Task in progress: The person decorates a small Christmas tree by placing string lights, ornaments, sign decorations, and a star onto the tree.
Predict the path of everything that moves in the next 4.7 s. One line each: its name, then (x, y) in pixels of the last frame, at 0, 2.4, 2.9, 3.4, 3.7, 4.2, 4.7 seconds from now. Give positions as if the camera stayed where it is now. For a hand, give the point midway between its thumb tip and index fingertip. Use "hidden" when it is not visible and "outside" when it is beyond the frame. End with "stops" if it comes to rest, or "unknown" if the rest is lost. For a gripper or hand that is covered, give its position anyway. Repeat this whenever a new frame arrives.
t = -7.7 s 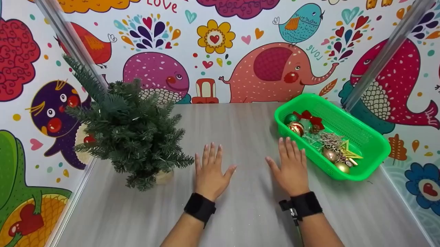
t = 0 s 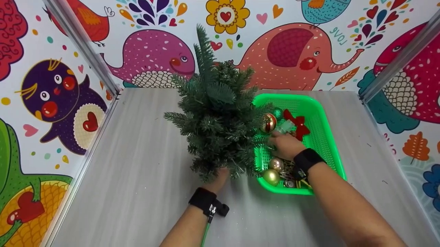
clear string lights: (285, 128) (295, 135) (285, 202) (241, 220) (239, 216) (239, 209) (236, 203)
right hand: (269, 153) (310, 131) (292, 191) (248, 219) (243, 220) (243, 217) (273, 213)

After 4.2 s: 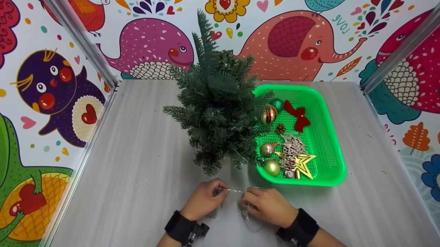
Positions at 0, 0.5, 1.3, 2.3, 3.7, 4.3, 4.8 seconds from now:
clear string lights: (239, 199) (236, 193) (249, 191) (261, 187) (256, 192) (273, 195) (269, 189)
left hand: (229, 194) (199, 188) (175, 180) (138, 179) (122, 177) (194, 188) (228, 205)
right hand: (243, 207) (273, 203) (318, 199) (384, 191) unknown

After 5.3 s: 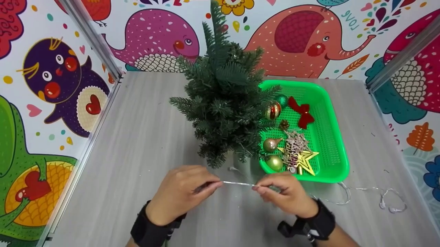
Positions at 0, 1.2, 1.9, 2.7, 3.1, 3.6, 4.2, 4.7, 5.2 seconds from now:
clear string lights: (265, 187) (268, 143) (267, 145) (278, 132) (275, 134) (274, 141) (281, 158) (286, 170) (297, 174)
right hand: (255, 194) (266, 145) (263, 146) (281, 134) (276, 136) (274, 146) (268, 157) (283, 169) (302, 179)

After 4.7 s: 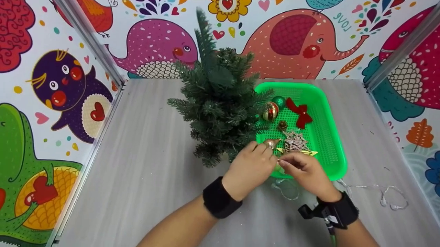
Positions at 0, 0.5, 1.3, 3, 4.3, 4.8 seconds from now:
clear string lights: (282, 168) (293, 172) (307, 164) (327, 136) (280, 58) (252, 30)
left hand: (270, 163) (263, 161) (253, 161) (243, 164) (173, 115) (168, 47)
right hand: (279, 168) (299, 177) (350, 170) unknown

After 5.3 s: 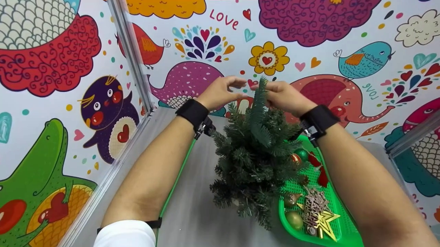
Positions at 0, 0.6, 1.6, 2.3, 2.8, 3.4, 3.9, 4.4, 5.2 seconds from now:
clear string lights: (253, 93) (251, 103) (273, 124) (280, 126) (283, 123) (271, 103) (265, 88) (265, 78) (256, 85)
left hand: (246, 93) (245, 107) (224, 110) (210, 116) (207, 125) (206, 123) (209, 116) (218, 112) (206, 105)
right hand: (257, 97) (269, 111) (305, 140) (335, 142) (321, 118) (310, 95) (311, 80) (323, 64) (311, 99)

